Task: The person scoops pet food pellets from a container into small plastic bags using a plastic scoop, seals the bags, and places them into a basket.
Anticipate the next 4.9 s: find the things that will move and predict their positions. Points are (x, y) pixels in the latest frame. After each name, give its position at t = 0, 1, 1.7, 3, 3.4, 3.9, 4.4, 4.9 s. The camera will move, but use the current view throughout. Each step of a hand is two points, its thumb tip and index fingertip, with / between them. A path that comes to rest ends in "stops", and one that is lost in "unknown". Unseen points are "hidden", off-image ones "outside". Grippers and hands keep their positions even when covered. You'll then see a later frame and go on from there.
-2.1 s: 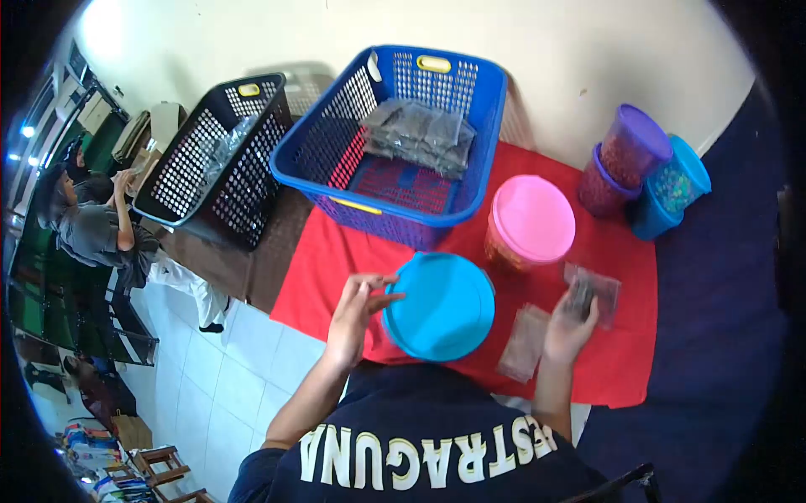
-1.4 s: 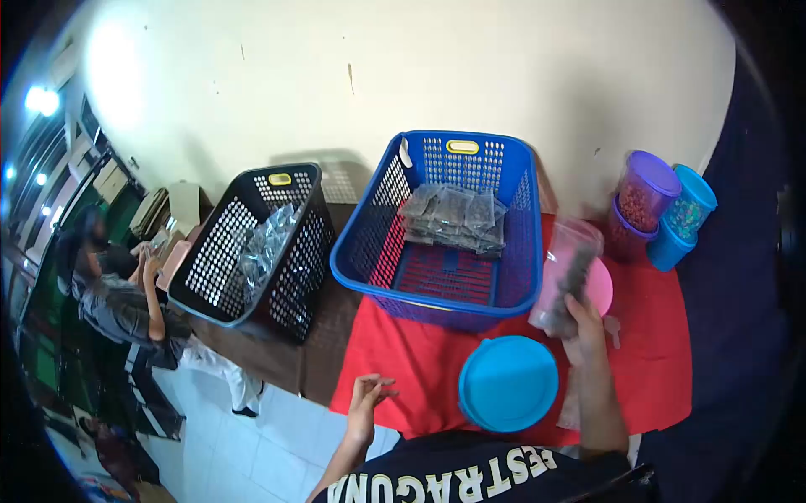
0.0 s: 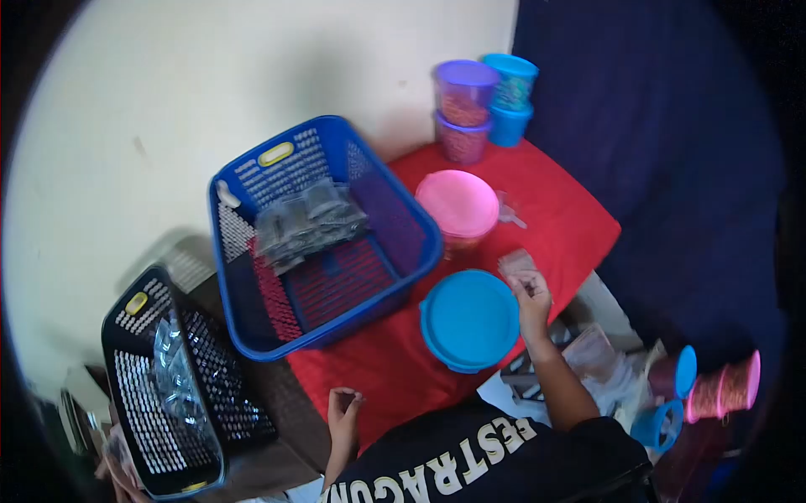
clear zip bag: (518, 265) (537, 275) (502, 299) (503, 289) (498, 294) (512, 283) (522, 318) (517, 322)
left hand: (359, 397)/(351, 392) (473, 342)/(469, 336) (513, 332)/(505, 323) (507, 332)/(510, 334) (483, 337)/(494, 350) (522, 329)/(471, 328) (544, 331)/(512, 294) (541, 330)/(513, 293)
right hand: (510, 281)/(513, 276) (551, 267)/(556, 268) (536, 299)/(539, 297) (522, 268)/(519, 271) (524, 277)/(520, 281) (532, 282)/(529, 273) (537, 306)/(519, 314) (525, 309)/(518, 319)

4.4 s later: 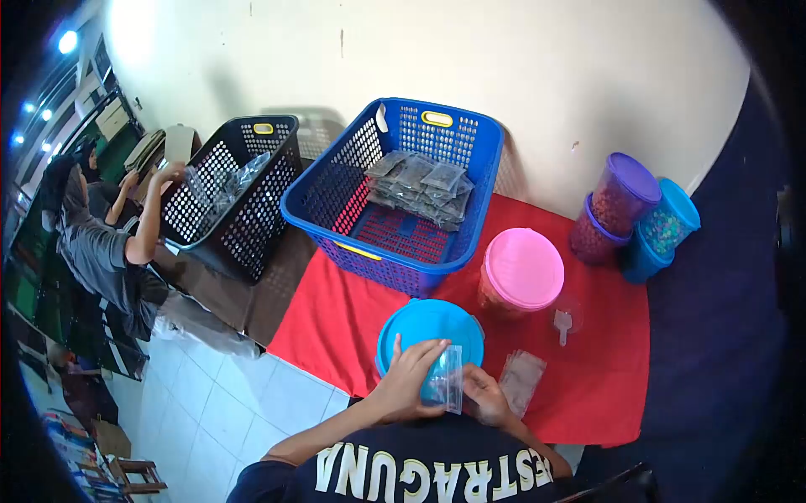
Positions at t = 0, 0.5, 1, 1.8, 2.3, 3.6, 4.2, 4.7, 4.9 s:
clear zip bag: (441, 376) (436, 375) (437, 383) (349, 323) (318, 314) (370, 337) (383, 356) (408, 362) (406, 359)
round blue lid: (429, 337) (429, 337) (429, 337) (429, 347) (519, 304) (525, 270) stops
blue tub of pellets: hidden hidden hidden (433, 351) (433, 351) (433, 351) (433, 351) (466, 352) (464, 351)
clear plastic scoop: (563, 324) (563, 324) (563, 324) (563, 324) hidden (564, 323) (481, 352) (461, 356) (461, 355)
left hand: (445, 407)/(449, 344) (445, 405)/(453, 347) (446, 409)/(452, 348) (366, 332)/(341, 300) (334, 318)/(305, 287) (382, 322)/(380, 313) (379, 315)/(395, 316) (408, 318)/(432, 320) (406, 315)/(431, 318)
right hand: (463, 384)/(448, 374) (456, 376)/(444, 377) (442, 388)/(451, 392) (443, 402)/(442, 392) (526, 351)/(538, 346) (566, 335)/(555, 343) (507, 362)/(507, 365) (487, 356)/(489, 354) (488, 353)/(488, 354)

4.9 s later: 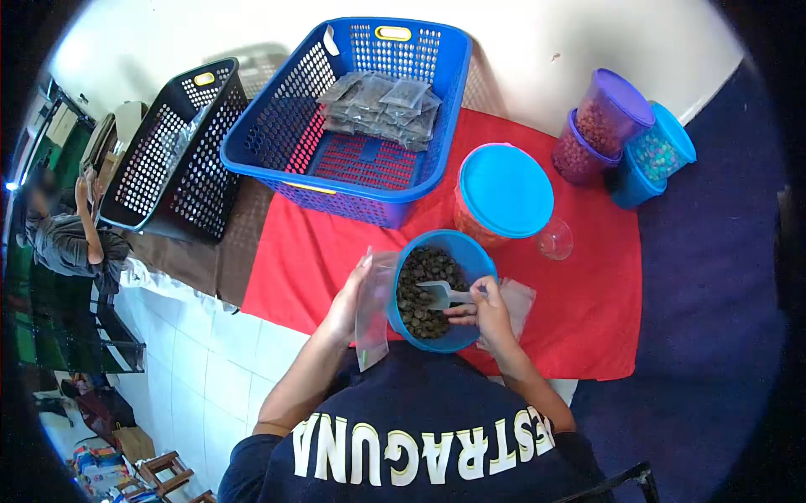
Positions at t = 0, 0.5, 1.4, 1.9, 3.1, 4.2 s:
clear zip bag: (374, 309) (380, 311) (357, 313) (323, 305) (374, 316) (380, 316)
blue tub of pellets: (442, 290) (445, 294) (425, 290) (395, 284) stops
clear plastic scoop: (440, 296) (433, 300) (428, 274) (434, 292) (430, 309) (434, 306)
left hand: (365, 258)/(398, 256) (375, 263)/(403, 257) (345, 268)/(369, 259) (321, 283)/(322, 267) (393, 342)/(379, 279) (395, 341)/(384, 279)
right hand: (471, 290)/(471, 290) (451, 315)/(453, 309) (473, 295)/(468, 290) (481, 295)/(480, 294) (487, 295)/(493, 295) (485, 293)/(496, 294)

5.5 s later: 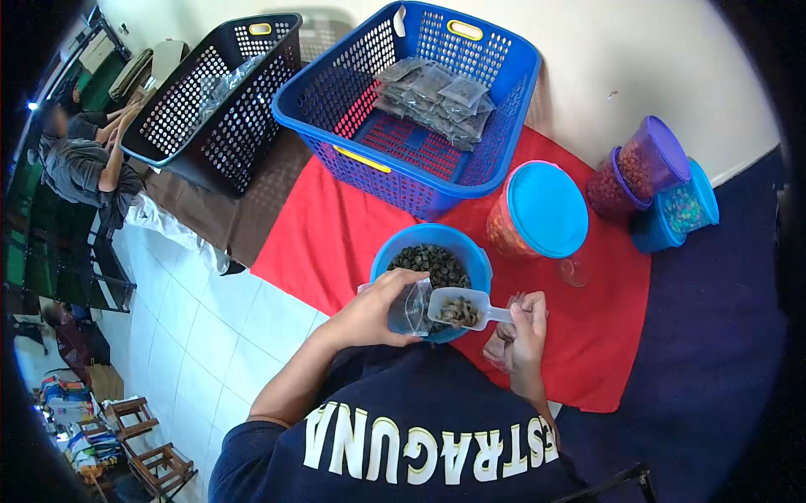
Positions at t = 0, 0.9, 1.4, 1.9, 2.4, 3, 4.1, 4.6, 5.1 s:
clear zip bag: (408, 309) (409, 308) (409, 309) (405, 300) (386, 301) (345, 270) (334, 236) (351, 261) (358, 262)
clear plastic scoop: (463, 309) (462, 307) (460, 309) (451, 301) (434, 298) (385, 267) (413, 241) (454, 275) (440, 265)
left hand: (416, 338)/(427, 275) (417, 336)/(428, 275) (418, 337)/(429, 274) (413, 330)/(426, 267) (394, 330)/(402, 267) (351, 298)/(361, 237) (338, 268)/(345, 204) (349, 284)/(367, 237) (356, 285)/(375, 239)
right hand: (513, 304)/(525, 306) (512, 303)/(523, 305) (510, 302)/(522, 305) (502, 295)/(516, 298) (484, 291)/(498, 294) (431, 261)/(446, 263) (424, 273)/(438, 269) (464, 291)/(468, 285) (432, 290)/(439, 281)

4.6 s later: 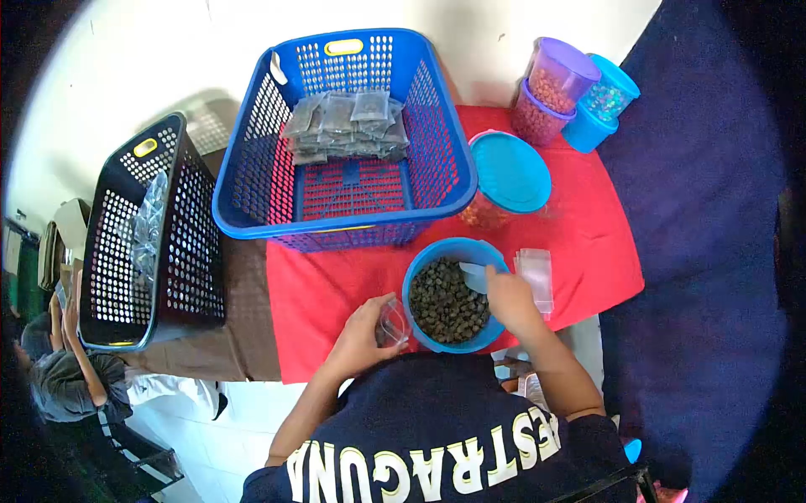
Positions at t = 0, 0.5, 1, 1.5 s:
clear plastic scoop: (475, 277) (457, 276) (435, 302) (459, 289)
right hand: (492, 285)/(490, 277) (464, 300)/(465, 289) (451, 313)/(456, 304) (478, 288)/(488, 291)

